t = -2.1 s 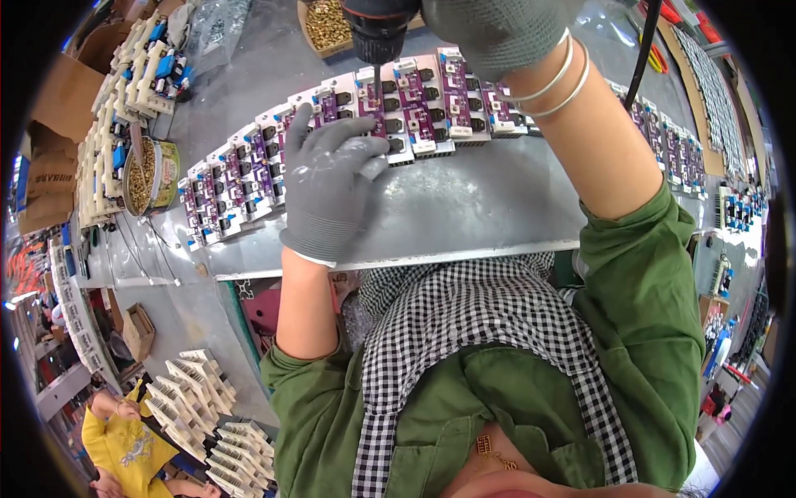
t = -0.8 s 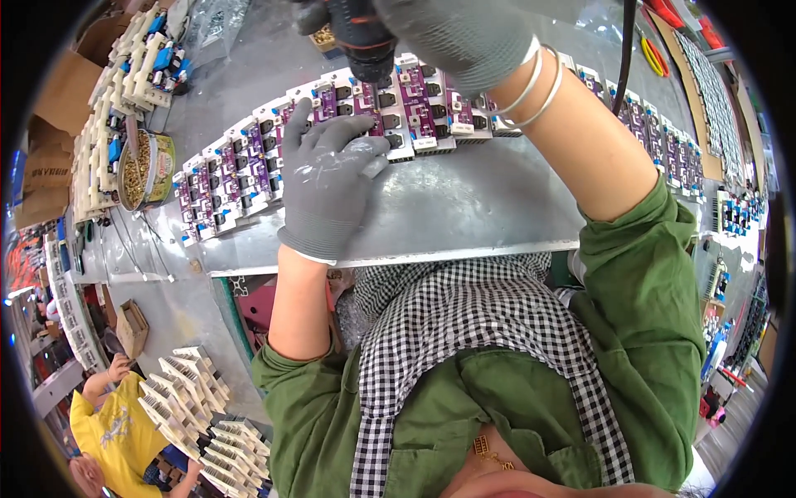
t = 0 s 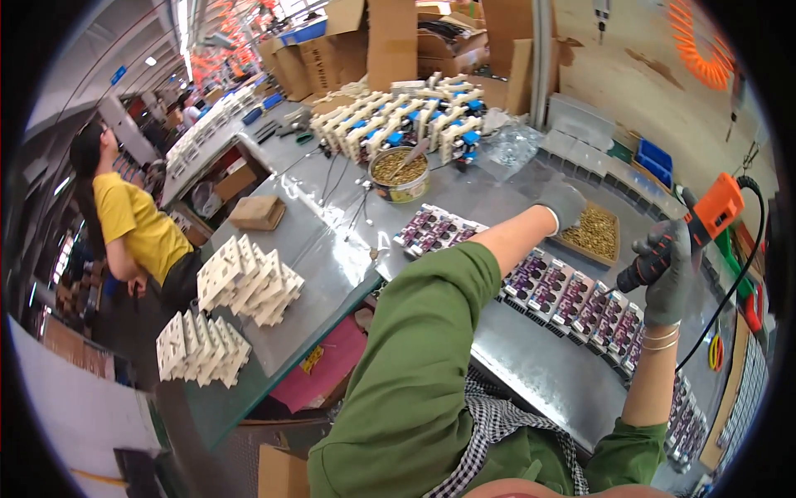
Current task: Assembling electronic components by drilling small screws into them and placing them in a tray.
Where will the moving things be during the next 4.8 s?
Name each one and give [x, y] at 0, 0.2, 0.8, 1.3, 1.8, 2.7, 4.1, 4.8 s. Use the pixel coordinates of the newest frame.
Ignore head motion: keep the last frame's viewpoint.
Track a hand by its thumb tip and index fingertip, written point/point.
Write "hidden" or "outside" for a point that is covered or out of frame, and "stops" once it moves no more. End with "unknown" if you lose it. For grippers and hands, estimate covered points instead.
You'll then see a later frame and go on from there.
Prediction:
orange and black electric screwdriver: [682, 237] [676, 231] [691, 281] [685, 327] [672, 402] [673, 423] [681, 365] [694, 336]
left hand: [575, 216]/[571, 212] [574, 213]/[570, 208] [457, 273]/[452, 270] [505, 276]/[508, 266] [459, 310]/[459, 299] [420, 310]/[420, 295] [497, 292]/[503, 281] [492, 300]/[497, 292]
right hand: [675, 222]/[681, 195] [671, 217]/[675, 191] [690, 279]/[692, 242] [687, 329]/[691, 280] [676, 411]/[688, 350] [672, 429]/[691, 375] [688, 375]/[686, 319] [703, 342]/[709, 298]

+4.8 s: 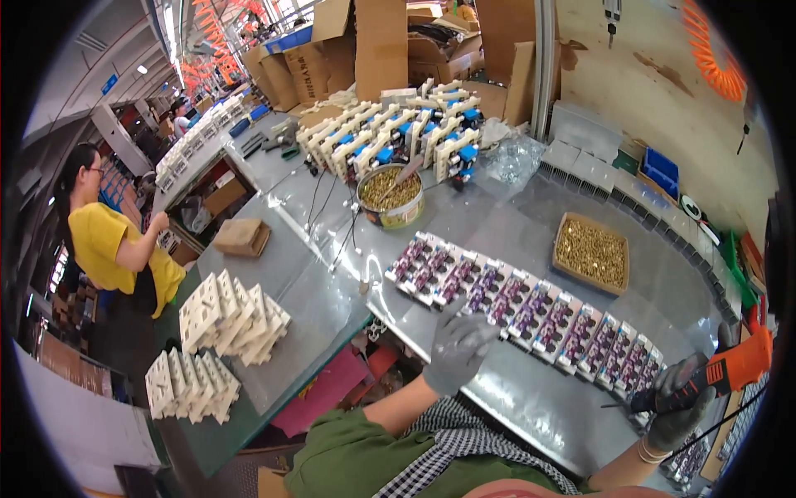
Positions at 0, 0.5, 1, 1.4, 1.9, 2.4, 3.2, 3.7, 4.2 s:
orange and black electric screwdriver: [703, 377] [690, 366] [688, 404] [700, 402] [701, 397] [721, 369] [626, 339] hidden hidden
left hand: [491, 338]/[496, 330] [490, 343]/[495, 329] [487, 326]/[492, 318] [483, 316]/[488, 309] [478, 310]/[480, 303] [509, 329]/[508, 318] [556, 356]/[560, 330] [563, 339]/[572, 294] [549, 354]/[562, 342]
right hand: [712, 388]/[721, 333] [694, 378]/[697, 321] [693, 421]/[707, 352] [701, 414]/[718, 352] [697, 406]/[713, 354] [719, 376]/[714, 343] [710, 290]/[701, 250] unknown

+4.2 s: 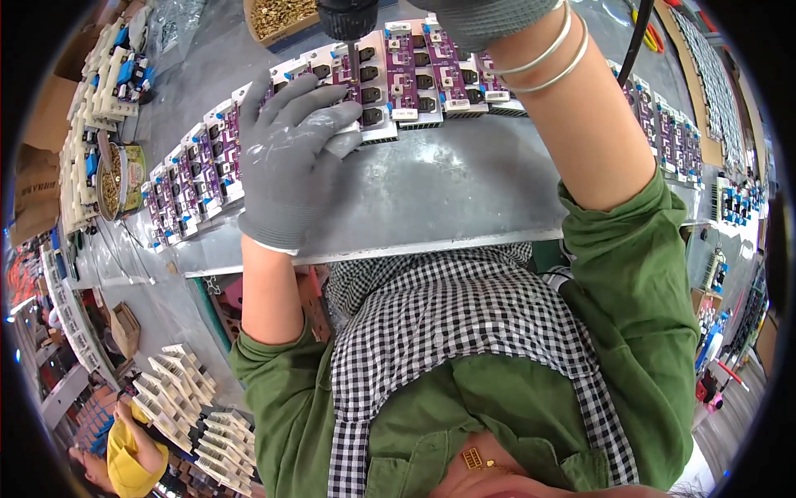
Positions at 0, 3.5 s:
left hand: [353, 135]/[353, 109] [402, 127]/[400, 103]

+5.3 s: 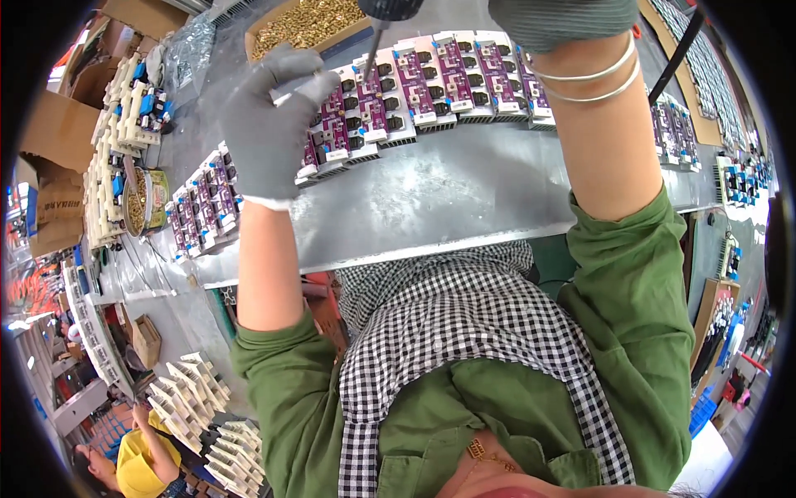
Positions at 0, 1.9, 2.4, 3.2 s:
orange and black electric screwdriver: hidden [441, 14] [458, 8] outside
left hand: [326, 76]/[317, 63] [426, 129]/[405, 30] [426, 132]/[413, 50] [313, 17]/outside

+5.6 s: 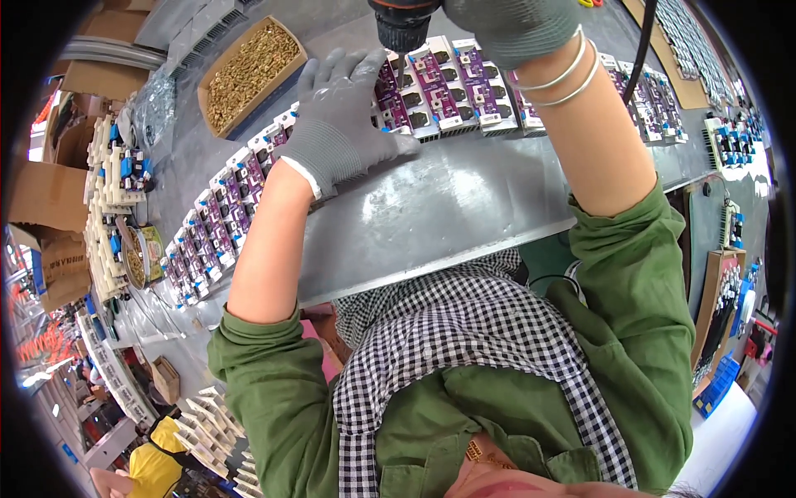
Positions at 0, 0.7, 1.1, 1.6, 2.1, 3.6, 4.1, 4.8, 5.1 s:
orange and black electric screwdriver: [404, 20] [381, 43] [389, 21] outside outside stops
left hand: [408, 144]/[375, 51] [400, 145]/[378, 74] [276, 70]/[253, 48] [234, 59]/[226, 54] [222, 201]/[200, 185] [424, 239]/[417, 212] [435, 228]/[431, 206] [444, 213]/[436, 207] [406, 208]/[406, 198]

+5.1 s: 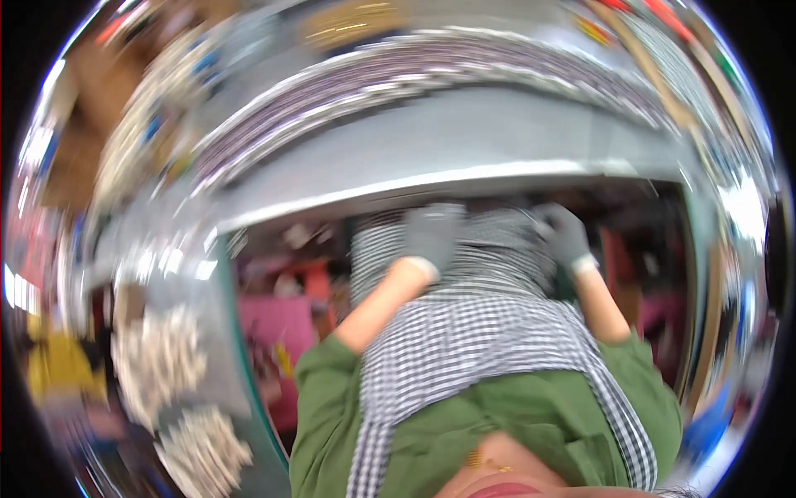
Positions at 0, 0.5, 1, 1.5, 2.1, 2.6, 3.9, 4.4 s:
orange and black electric screwdriver: outside outside outside outside outside hidden [615, 5] [611, 11]
left hand: [452, 222]/[453, 215] [440, 215]/[438, 203] [437, 214]/[432, 202] [380, 63]/[378, 46] [357, 43]/[347, 43] [456, 83]/[448, 56] [531, 159]/[520, 79] [524, 155]/[515, 90]
right hand: [531, 223]/[532, 214] [573, 196]/[568, 198] [592, 184]/[586, 184] [591, 112]/[601, 67] unknown

